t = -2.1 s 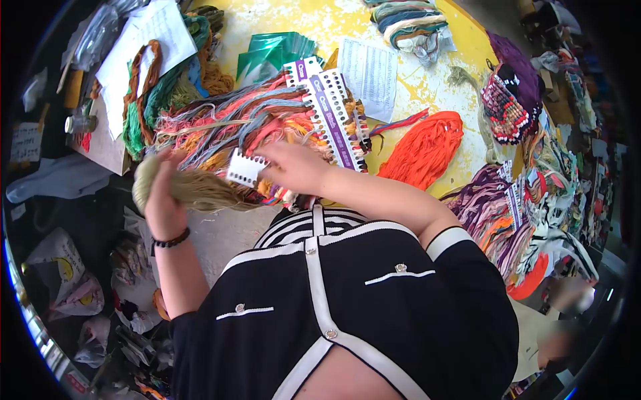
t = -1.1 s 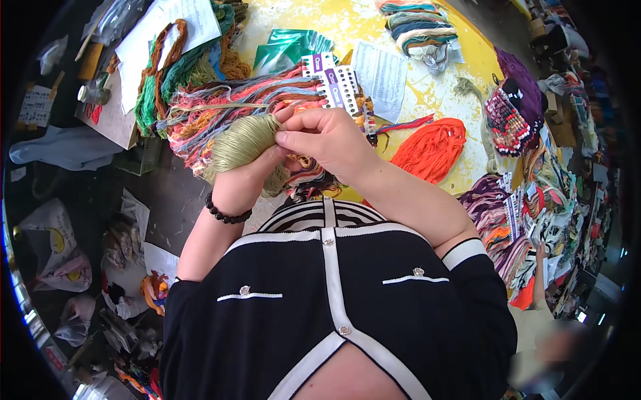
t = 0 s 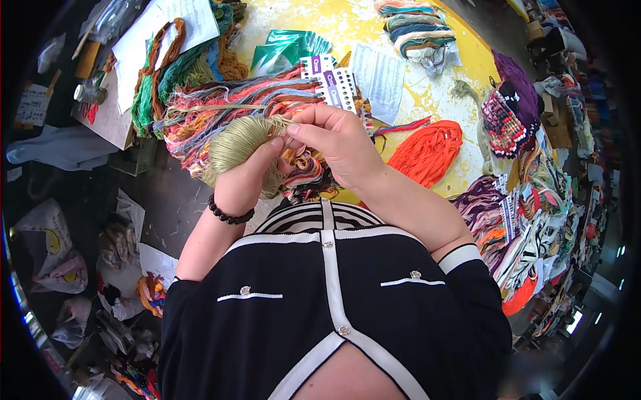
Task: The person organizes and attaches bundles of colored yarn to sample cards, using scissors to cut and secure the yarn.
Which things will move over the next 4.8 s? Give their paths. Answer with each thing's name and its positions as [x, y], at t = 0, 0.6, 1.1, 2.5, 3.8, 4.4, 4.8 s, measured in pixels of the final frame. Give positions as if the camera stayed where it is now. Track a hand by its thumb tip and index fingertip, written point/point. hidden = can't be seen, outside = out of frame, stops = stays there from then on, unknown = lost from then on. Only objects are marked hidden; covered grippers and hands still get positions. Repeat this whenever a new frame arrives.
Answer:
olive green yarn skein: [240, 143] [242, 142] [182, 170] [283, 109] [177, 164] [248, 152] [248, 153]
purple and white yarn sample card: [334, 92] [334, 92] [334, 92] [347, 110] [293, 104] hidden hidden
olive green yarn strand: hidden hidden [409, 138] [331, 105] [229, 104] hidden hidden
left hand: [279, 143]/[285, 123] [280, 140]/[288, 125] [130, 156]/[134, 145] [320, 103]/[318, 100] [147, 138]/[152, 128] [286, 156]/[285, 121] [282, 155]/[293, 130]
right hand: [295, 129]/[287, 128] [294, 138]/[287, 134] [528, 120]/[524, 116] [337, 109]/[336, 108] [305, 144]/[303, 136] [284, 148]/[279, 152] [295, 148]/[287, 152]

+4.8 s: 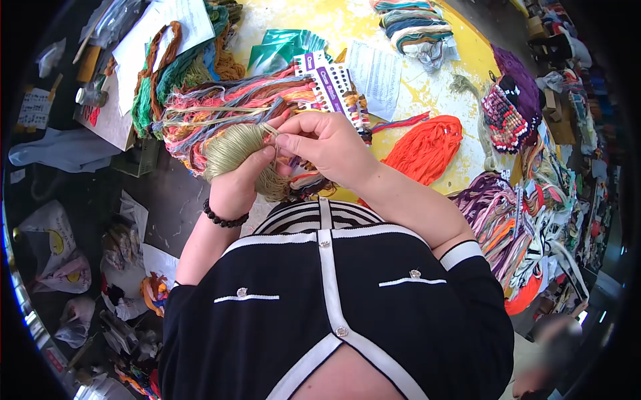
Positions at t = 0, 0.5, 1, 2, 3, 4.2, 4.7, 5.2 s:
olive green yarn skein: [236, 148] [206, 159] [261, 103] [273, 89] [239, 115] [226, 145] [231, 142] [234, 147]
purple and white yarn sample card: [332, 95] [332, 95] [336, 105] [336, 105] [350, 106] [299, 76] stops
olive green yarn strand: hidden [355, 116] [403, 108] [320, 88] [288, 89] hidden hidden hidden
left hand: [269, 148]/[281, 124] [181, 135]/[181, 114] [301, 92]/[307, 90] [309, 79]/[304, 76] [221, 82]/[228, 78] [260, 151]/[266, 119] [269, 143]/[273, 114] [215, 122]/[226, 116]
right hand: [281, 141]/[274, 145] [473, 77]/[472, 86] [334, 90]/[336, 94] [330, 88]/[327, 90] [355, 98]/[353, 102] [264, 136]/[258, 143] [269, 128]/[263, 134] [329, 84]/[313, 83]

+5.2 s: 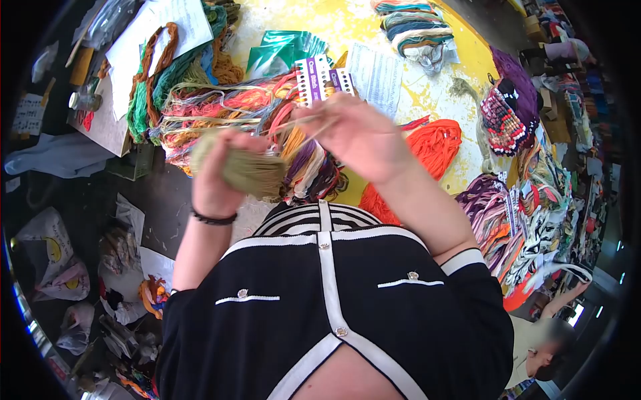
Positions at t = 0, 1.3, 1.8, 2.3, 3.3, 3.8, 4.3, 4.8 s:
olive green yarn skein: [243, 165] [254, 88] [255, 85] [252, 77] [256, 81] [268, 87] [187, 113] [178, 112]
purple and white yarn sample card: hidden [319, 104] [319, 106] [318, 99] [320, 99] [320, 100] [264, 109] [286, 87]
olive green yarn strand: [298, 125] [304, 81] [304, 82] [304, 76] [309, 80] [312, 87] [200, 84] [207, 71]
left hand: [222, 139]/[234, 132] [300, 79]/[298, 76] [301, 79]/[299, 76] [295, 65]/[293, 62] [291, 73]/[286, 62] [307, 91]/[313, 75] [150, 72]/[152, 63] [160, 84]/[153, 69]
right hand: [345, 102]/[329, 102] [308, 76]/[308, 86] [304, 76]/[309, 86] [315, 81]/[315, 82] [321, 80]/[318, 79] [321, 78]/[319, 78] [315, 92]/[319, 90] [303, 93]/[308, 91]

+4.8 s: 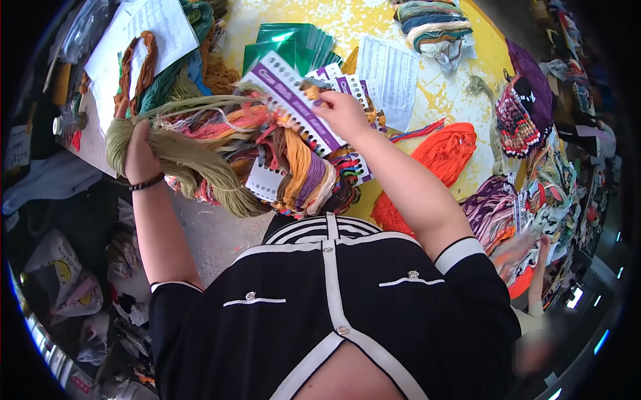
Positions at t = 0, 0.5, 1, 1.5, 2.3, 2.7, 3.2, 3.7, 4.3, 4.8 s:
olive green yarn skein: [170, 148] [139, 201] [243, 223] [262, 231] [265, 217] [255, 227] [289, 128] [282, 108] [279, 111] [290, 106]
purple and white yarn sample card: [292, 102] [286, 139] hidden hidden hidden hidden hidden hidden hidden hidden
olive green yarn strand: [195, 102] [188, 127] [188, 127] [188, 127] [188, 127] hidden hidden hidden hidden hidden
olive green yarn strand: hidden hidden hidden hidden hidden [375, 218] [461, 144] [405, 128] [404, 129] [345, 102]
left hand: [142, 119]/[130, 100] [79, 179]/[72, 170] [283, 231]/[289, 179] [309, 243]/[313, 196] [314, 229]/[319, 182] [238, 202]/[238, 163] [309, 103]/[316, 89] [334, 99]/[332, 95] [324, 112]/[321, 107] [342, 101]/[341, 89]
right hand: [313, 110]/[319, 104] [337, 178]/[334, 173] [317, 220]/[310, 210] [324, 230]/[310, 229] [326, 228]/[314, 227] [471, 177]/[462, 184] [386, 112]/[385, 109] [344, 99]/[340, 110] [343, 102]/[343, 108] [356, 100]/[351, 97]

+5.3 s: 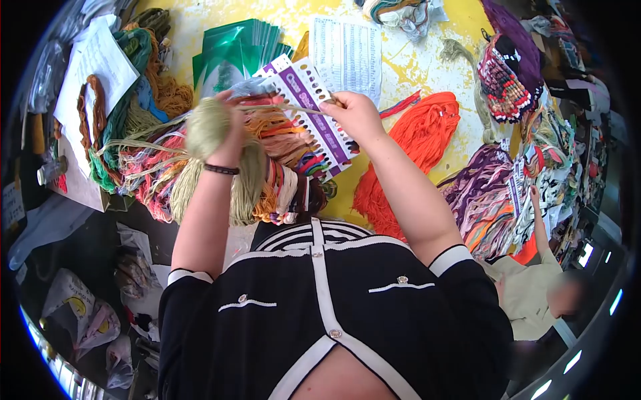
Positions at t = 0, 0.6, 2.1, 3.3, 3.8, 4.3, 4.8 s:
olive green yarn skein: [210, 135] [174, 209] [194, 275] [196, 251] [182, 233] [192, 163] [203, 147]
purple and white yarn sample card: [314, 114] [313, 139] [256, 168] [256, 168] hidden hidden hidden
olive green yarn strand: [280, 107] [189, 151] hidden hidden hidden hidden hidden
olive green yarn strand: hidden hidden hidden hidden [320, 225] [417, 122] [261, 115]
left hand: [241, 105]/[232, 90] [125, 188]/[134, 182] [230, 276]/[223, 235] [229, 246]/[232, 214] [116, 243]/[119, 240] [226, 131]/[234, 127] [254, 118]/[254, 115]
right hand: [321, 108]/[328, 111] [316, 116]/[322, 117] [233, 267]/[229, 267] [238, 239]/[229, 229] [458, 162]/[446, 171] [304, 116]/[306, 114] [265, 112]/[271, 122]

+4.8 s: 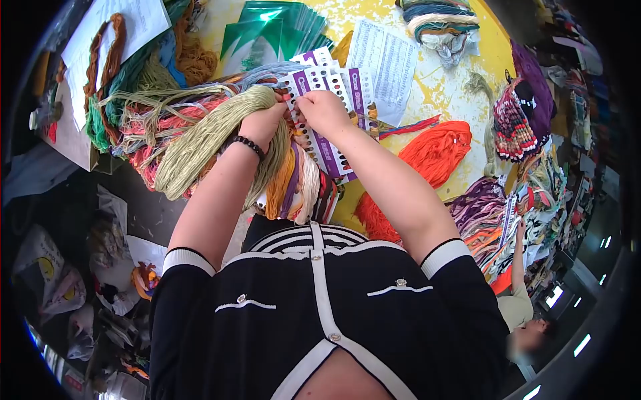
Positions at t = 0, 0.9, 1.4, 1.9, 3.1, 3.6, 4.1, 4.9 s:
olive green yarn skein: [222, 122] [227, 117] [230, 123] [164, 167] [128, 333] [219, 224] [225, 231] [250, 256]
purple and white yarn sample card: [317, 128] [318, 128] [313, 126] [312, 123] [237, 167] hidden hidden hidden
olive green yarn strand: [292, 103] [296, 104] [303, 117] [205, 116] hidden hidden hidden hidden
left hand: [285, 104]/[285, 101] [287, 101]/[280, 95] [289, 124]/[291, 100] [109, 150]/[113, 130] [51, 334]/[29, 287] [276, 253]/[294, 179] [282, 251]/[298, 194] [209, 246]/[262, 225]
right hand: [299, 101]/[300, 112] [312, 100]/[309, 97] [324, 114]/[332, 110] [337, 113]/[341, 110] [275, 203]/[264, 184] [279, 237]/[273, 239] [297, 255]/[281, 247] [435, 231]/[412, 231]

